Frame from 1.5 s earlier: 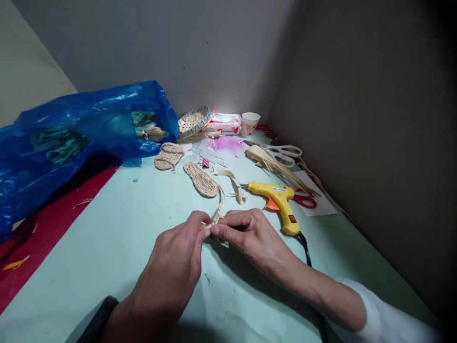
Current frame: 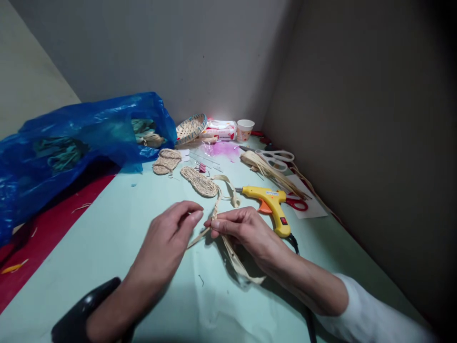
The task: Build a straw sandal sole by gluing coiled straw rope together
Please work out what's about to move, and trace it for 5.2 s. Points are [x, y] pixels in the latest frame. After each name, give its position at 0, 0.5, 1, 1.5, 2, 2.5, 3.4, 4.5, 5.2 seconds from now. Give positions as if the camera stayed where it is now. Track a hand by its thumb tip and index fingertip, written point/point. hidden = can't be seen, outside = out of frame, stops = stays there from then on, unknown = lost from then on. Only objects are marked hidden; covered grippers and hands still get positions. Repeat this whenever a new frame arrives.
braided straw rope with loose strands: [214, 223] [212, 223] [211, 226] [207, 223] [204, 223] [207, 226] [210, 225] [212, 225] [212, 228]
left hand: [206, 213]/[207, 219] [220, 221]/[215, 228] [213, 223]/[212, 236] [213, 222]/[211, 235] [211, 220]/[206, 231] [209, 224]/[202, 216] [197, 238]/[205, 254] [220, 226]/[221, 228] [214, 227]/[207, 241]
right hand: [208, 223]/[213, 240] [215, 228]/[207, 245] [216, 227]/[223, 238] [215, 249]/[204, 259] [205, 219]/[210, 231] [199, 228]/[203, 247] [205, 224]/[212, 236] [208, 227]/[211, 237] [222, 234]/[221, 240]

